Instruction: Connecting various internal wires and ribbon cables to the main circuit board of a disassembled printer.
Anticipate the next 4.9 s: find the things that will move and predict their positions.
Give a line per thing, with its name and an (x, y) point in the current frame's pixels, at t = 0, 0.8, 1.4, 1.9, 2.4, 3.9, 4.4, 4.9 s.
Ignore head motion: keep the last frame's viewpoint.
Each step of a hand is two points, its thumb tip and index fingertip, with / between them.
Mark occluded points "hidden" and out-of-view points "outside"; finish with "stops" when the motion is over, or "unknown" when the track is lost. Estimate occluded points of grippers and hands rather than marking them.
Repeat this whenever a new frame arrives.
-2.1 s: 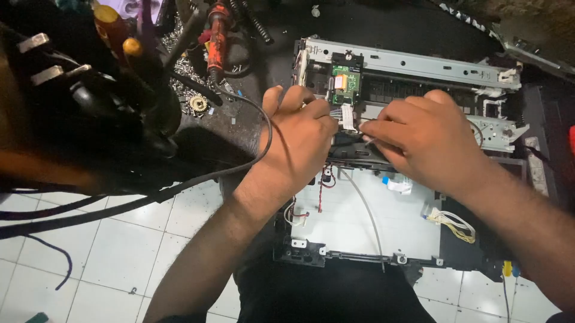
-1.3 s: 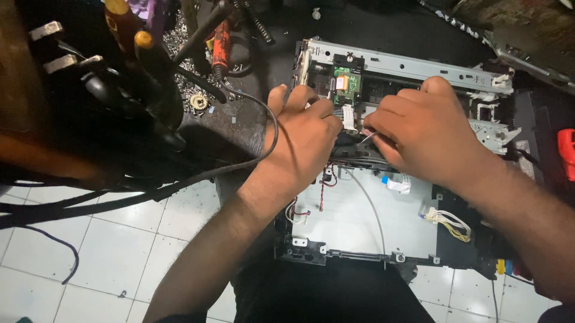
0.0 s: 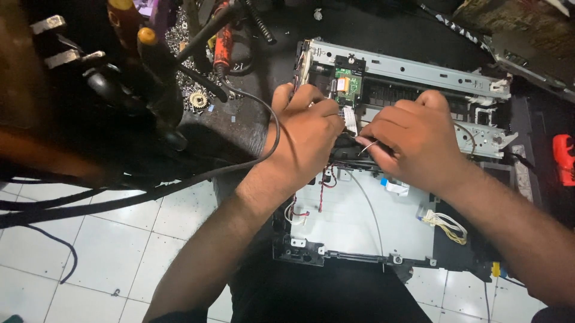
thin metal tweezers: (369, 146) (362, 146) (355, 156) (355, 152) (363, 142) (359, 152) (379, 141) (370, 153)
left hand: (319, 128)/(329, 139) (310, 133)/(323, 144) (317, 125)/(320, 140) (316, 134)/(323, 143) (303, 137)/(317, 148) (323, 126)/(323, 140) (293, 75)/(285, 110) (328, 121)/(320, 141)
right hand: (358, 137)/(367, 139) (356, 135)/(368, 140) (357, 125)/(378, 155) (358, 136)/(372, 146) (373, 150)/(368, 140) (362, 141)/(376, 157) (361, 144)/(367, 129) (362, 143)/(356, 140)

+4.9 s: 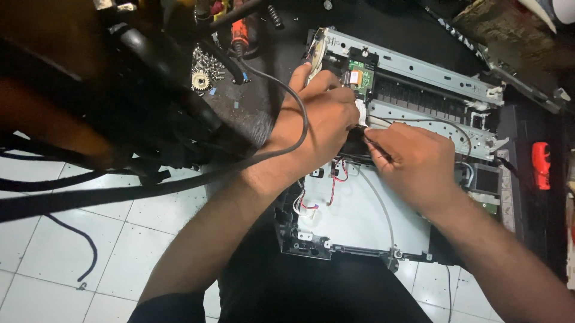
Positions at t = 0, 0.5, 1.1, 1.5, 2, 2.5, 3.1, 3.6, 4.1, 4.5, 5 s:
thin metal tweezers: (379, 149) (375, 136) (377, 139) (370, 141) (381, 130) (396, 117) (388, 103) (412, 80) (392, 119) hidden hidden
left hand: (342, 115)/(332, 134) (329, 118)/(336, 132) (320, 121)/(338, 129) (341, 128)/(344, 117) (340, 129)/(343, 116) (365, 120)/(360, 110) (360, 79)/(360, 67) (355, 69)/(360, 56) (349, 71)/(352, 63) (349, 70)/(353, 66) (353, 66)/(356, 57)
right hand: (371, 139)/(367, 136) (372, 138)/(370, 137) (369, 136)/(373, 134) (374, 135)/(377, 137) (372, 132)/(369, 129) (385, 124)/(384, 118) (374, 109)/(374, 102) (399, 93)/(395, 80) (379, 113)/(368, 107) (380, 102)/(366, 100) (383, 106)/(372, 103)

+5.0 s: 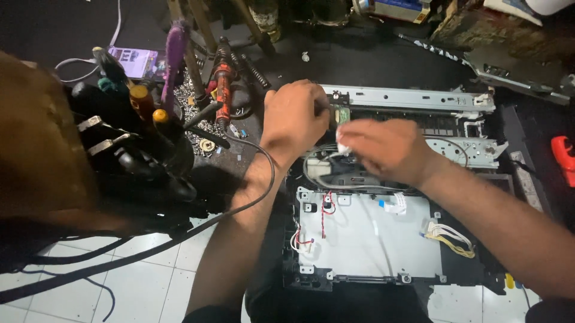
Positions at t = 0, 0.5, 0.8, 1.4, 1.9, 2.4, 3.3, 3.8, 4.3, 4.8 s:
small green circuit board with white ribbon cable: (342, 116) (340, 116) (339, 116) (339, 114) (340, 116) (338, 115) hidden hidden hidden (375, 183)
thin metal tweezers: hidden hidden hidden hidden hidden hidden hidden (380, 155) (387, 171) (390, 168)
left hand: (323, 112)/(326, 104) (323, 112)/(327, 110) (322, 112)/(328, 108) (317, 109)/(325, 105) (324, 111)/(324, 102) (323, 110)/(326, 100) (327, 109)/(325, 103) (330, 143)/(333, 122) (331, 173)/(331, 164) (312, 167)/(320, 157)
right hand: (352, 143)/(341, 143) (360, 137)/(351, 130) (352, 136)/(345, 108) (353, 123)/(342, 102) (353, 134)/(343, 102) (354, 147)/(338, 128) (351, 145)/(344, 129) (368, 158)/(386, 141) (372, 189)/(380, 182) (379, 179)/(366, 165)

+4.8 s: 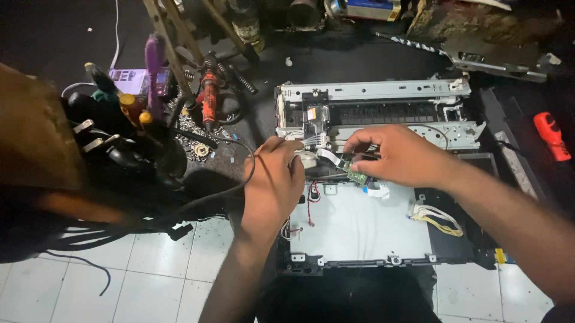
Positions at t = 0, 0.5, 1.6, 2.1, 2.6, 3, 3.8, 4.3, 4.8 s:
small green circuit board with white ribbon cable: (354, 170) (365, 188) (358, 180) stops
thin metal tweezers: (367, 154) (378, 158) (381, 191) (406, 160) (380, 79) (349, 42) (333, 226) (327, 256) (457, 176)
left hand: (295, 161)/(302, 150) (302, 166)/(309, 158) (294, 167)/(290, 157) (303, 152)/(303, 137) (275, 185)/(268, 163) (269, 175)/(265, 161) (267, 174)/(268, 159) (290, 197)/(277, 188) (274, 255)/(270, 220)
right hand: (356, 165)/(345, 155) (366, 174)/(353, 165) (376, 198)/(373, 178) (402, 161)/(391, 149) (392, 86)/(386, 74) (353, 44)/(361, 38) (311, 236)/(298, 226) (312, 272)/(291, 249) (448, 193)/(441, 172)

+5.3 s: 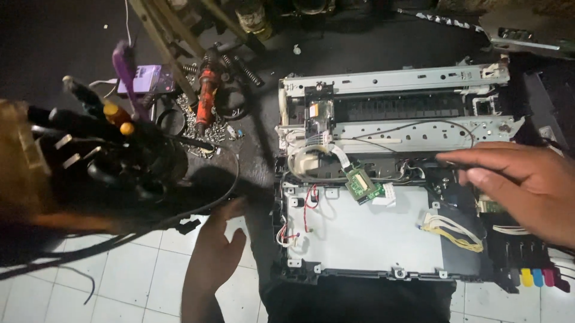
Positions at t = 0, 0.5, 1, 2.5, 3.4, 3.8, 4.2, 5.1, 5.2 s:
thin metal tweezers: (460, 165) (401, 124) hidden hidden hidden (371, 131) (377, 164) (391, 252) (399, 246)
left hand: (238, 232)/(245, 199) (275, 164)/(280, 148) (306, 124)/(294, 84) (318, 134)/(288, 63) (323, 137)/(282, 63) (326, 136)/(281, 62) (338, 150)/(337, 94) (383, 260)/(372, 243) (395, 252)/(389, 237)
right hand: (475, 169)/(443, 151) (390, 137)/(370, 122) (346, 117)/(347, 122) (332, 106)/(348, 123) (357, 123)/(348, 131) (378, 128)/(375, 128) (422, 167)/(402, 178) (412, 269)/(406, 257) (413, 261)/(410, 255)

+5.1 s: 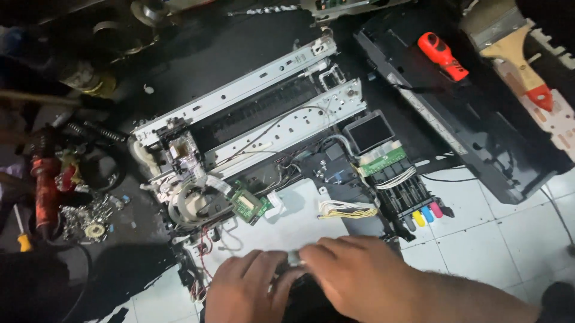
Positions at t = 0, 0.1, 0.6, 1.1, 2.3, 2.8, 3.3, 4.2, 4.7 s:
small green circuit board with white ribbon cable: (249, 205) (249, 205) (249, 205) (249, 205) (249, 205) (249, 205) (249, 205) (238, 207) (188, 159)
thin metal tweezers: (297, 261) (302, 251) (306, 251) (300, 255) (365, 246) hidden hidden hidden hidden
left hand: (300, 268)/(285, 256) (300, 260)/(290, 248) (287, 263)/(288, 239) (278, 267)/(288, 255) (304, 281)/(308, 247) (219, 235)/(202, 191) (218, 218)/(191, 175) (172, 202)/(183, 183) (168, 188)/(157, 161)
right hand: (323, 267)/(310, 260) (320, 260)/(314, 256) (312, 260)/(308, 252) (304, 264)/(297, 256) (336, 240)/(330, 238) (346, 188)/(341, 153) (469, 168)/(458, 168) (416, 177)/(413, 158) (411, 178)/(409, 155)

